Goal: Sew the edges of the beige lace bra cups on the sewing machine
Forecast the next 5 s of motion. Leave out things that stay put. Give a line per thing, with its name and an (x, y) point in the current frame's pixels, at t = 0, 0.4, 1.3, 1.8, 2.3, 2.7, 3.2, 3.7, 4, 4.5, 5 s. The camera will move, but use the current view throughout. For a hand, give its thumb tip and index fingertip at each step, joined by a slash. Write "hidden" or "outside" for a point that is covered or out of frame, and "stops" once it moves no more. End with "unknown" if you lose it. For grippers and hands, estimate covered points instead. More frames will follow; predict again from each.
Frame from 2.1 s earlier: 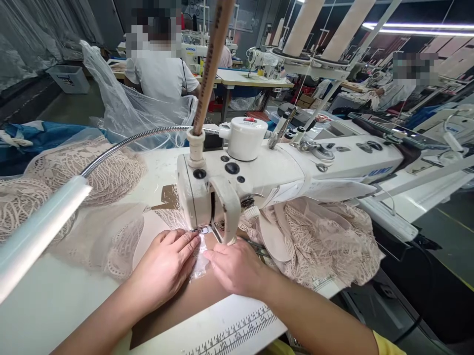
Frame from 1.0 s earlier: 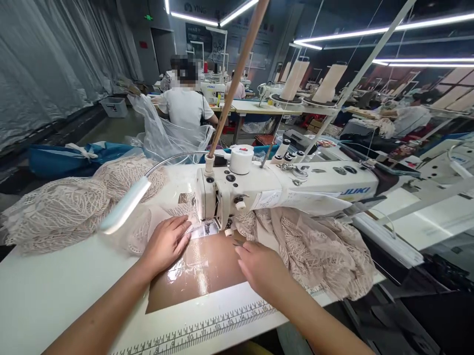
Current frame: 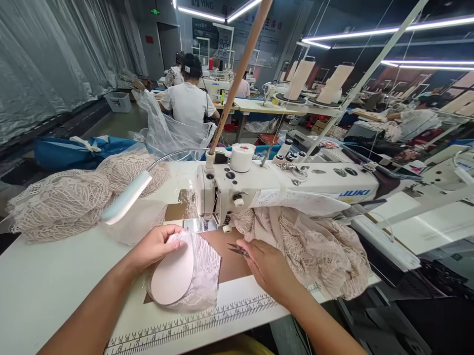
beige lace bra cup: (185, 273) (181, 279) (186, 289) (187, 293) (195, 299) (203, 299) (200, 299) (204, 301) (204, 299) (198, 305) (229, 304)
beige lace bra cup: (137, 222) (137, 222) (137, 222) (137, 222) (137, 222) (137, 222) (137, 222) (137, 222) (137, 222) (158, 234) (161, 277)
metal thread snips: (239, 250) (208, 244) (208, 253) (209, 250) (212, 251) (213, 256) (221, 249) (211, 260) (211, 259) (195, 283) (206, 249)
left hand: (187, 242)/(187, 241) (191, 249)/(194, 252) (198, 258)/(180, 269) (199, 263)/(204, 264) (184, 258)/(195, 239) (180, 272)/(183, 266) (197, 255)/(200, 264) (201, 266)/(185, 282) (203, 264)/(184, 282) (170, 233)/(168, 218) (180, 242)/(176, 250)
right hand: (249, 255)/(236, 242) (210, 249)/(201, 239) (201, 258)/(196, 254) (199, 259)/(204, 253) (206, 262)/(212, 261) (204, 263)/(204, 266) (213, 253)/(206, 245) (205, 268)/(199, 261) (202, 263)/(197, 264) (202, 285)/(196, 278) (198, 260)/(202, 258)

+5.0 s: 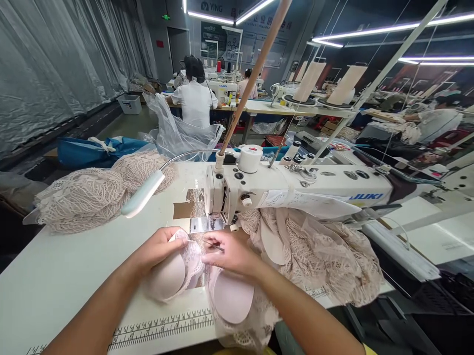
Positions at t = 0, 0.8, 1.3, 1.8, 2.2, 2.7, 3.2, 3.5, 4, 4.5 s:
beige lace bra cup: (237, 299) (229, 290) (229, 290) (229, 290) (229, 290) (229, 290) (229, 290) (229, 290) (229, 290) (230, 296)
beige lace bra cup: (172, 270) (178, 285) (177, 284) (179, 284) (181, 286) (176, 281) (176, 277) (178, 279) (178, 283) (170, 290)
metal thread snips: (214, 247) (209, 246) (215, 248) (213, 246) (215, 255) (209, 250) (214, 244) (210, 249) (209, 252) (247, 261)
left hand: (189, 238)/(185, 247) (201, 253)/(190, 258) (200, 250)/(197, 260) (202, 253)/(194, 266) (179, 264)/(176, 262) (192, 253)/(186, 254) (196, 248)/(195, 256) (198, 250)/(197, 257) (200, 255)/(194, 264) (185, 263)/(192, 249)
right hand: (206, 257)/(209, 256) (202, 245)/(206, 252) (209, 253)/(205, 248) (203, 249)/(201, 245) (205, 258)/(209, 263) (199, 253)/(199, 258) (208, 247)/(201, 241) (202, 256)/(198, 249) (199, 258)/(198, 252) (240, 269)/(241, 261)

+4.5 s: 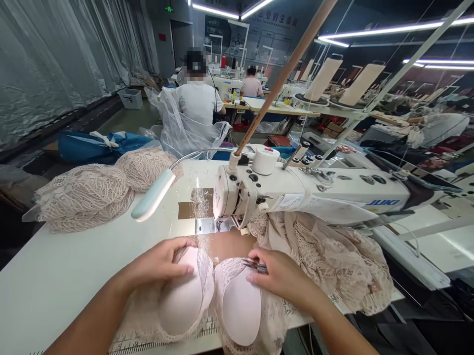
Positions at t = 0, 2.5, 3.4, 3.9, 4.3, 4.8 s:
metal thread snips: (256, 265) (292, 234) (277, 235) (270, 236) (196, 293) (185, 288)
beige lace bra cup: hidden hidden hidden hidden (130, 249) (173, 273)
beige lace bra cup: hidden (288, 284) hidden hidden (168, 322) outside
left hand: (192, 267)/(198, 252) (297, 236)/(285, 240) unknown
right hand: (249, 274)/(249, 265) (299, 240)/(284, 233) (282, 227)/(273, 217) (273, 241)/(264, 235) (205, 291)/(187, 291) (188, 303)/(182, 307)

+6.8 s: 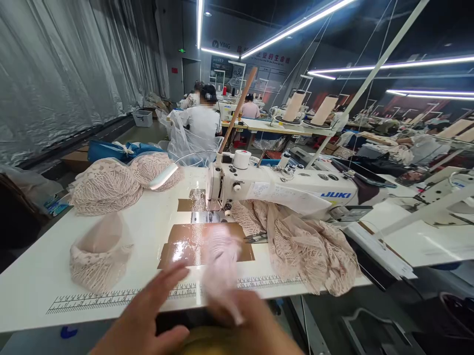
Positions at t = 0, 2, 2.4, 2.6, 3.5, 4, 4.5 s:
beige lace bra cup: (221, 266) (217, 263) (214, 242) (215, 247) (206, 261) stops
left hand: (181, 323)/(185, 279) (207, 252)/(186, 269) (163, 246)/(192, 257) (195, 263)/(210, 258) (200, 270)/(201, 276) (201, 262)/(199, 273) (202, 258)/(199, 279)

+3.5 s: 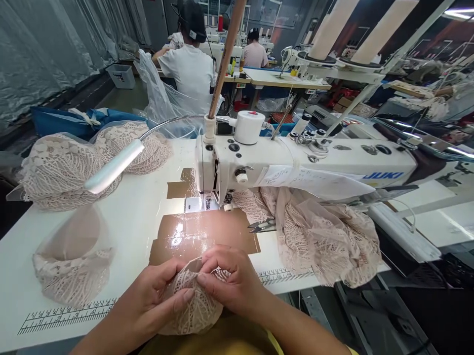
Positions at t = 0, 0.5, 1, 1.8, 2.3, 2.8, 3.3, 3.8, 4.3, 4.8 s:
beige lace bra cup: (194, 299) (191, 298) (194, 300) (202, 300) (145, 235) (179, 224) (181, 224) (182, 213) (181, 211) (145, 234)
left hand: (191, 291)/(194, 294) (191, 279)/(191, 289) (193, 274)/(191, 296) (203, 276)/(202, 282) (140, 216)/(135, 218) (209, 225)/(204, 234) (204, 220)/(210, 214) (200, 213)/(198, 221) (198, 211)/(202, 209) (132, 219)/(132, 205)
right hand: (200, 276)/(204, 284) (198, 270)/(198, 277) (200, 273)/(206, 280) (205, 271)/(208, 275) (235, 230)/(235, 230) (220, 229)/(211, 230) (218, 225)/(208, 218) (220, 226)/(207, 214) (220, 224)/(207, 213) (217, 220)/(208, 212)

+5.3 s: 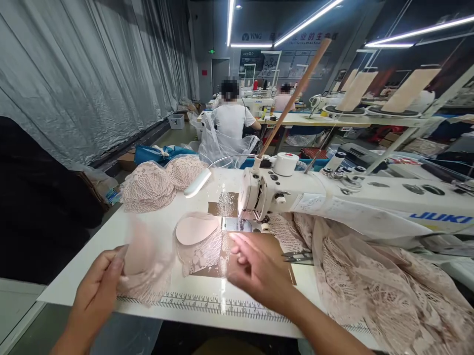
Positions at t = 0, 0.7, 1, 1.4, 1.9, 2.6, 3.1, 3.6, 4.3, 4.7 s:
beige lace bra cup: (199, 243) (180, 235) (156, 240) stops
beige lace bra cup: (144, 261) (396, 315) (309, 283) (237, 290) (233, 315) (224, 301) (229, 297) (262, 285) (236, 309) (239, 308)
left hand: (126, 257)/(133, 257) (190, 253)/(189, 239) (188, 277)/(189, 240) (210, 280)/(217, 277) (218, 314)/(223, 279) (199, 271)/(212, 268) (194, 266)/(221, 262) unknown
right hand: (228, 272)/(230, 234) (464, 317)/(452, 298) (303, 309)/(314, 314) (272, 284)/(273, 283) (245, 317)/(251, 311) (249, 288)/(251, 288) (251, 285)/(257, 291) (260, 268)/(266, 274) (240, 284)/(246, 294) (242, 278)/(240, 287)

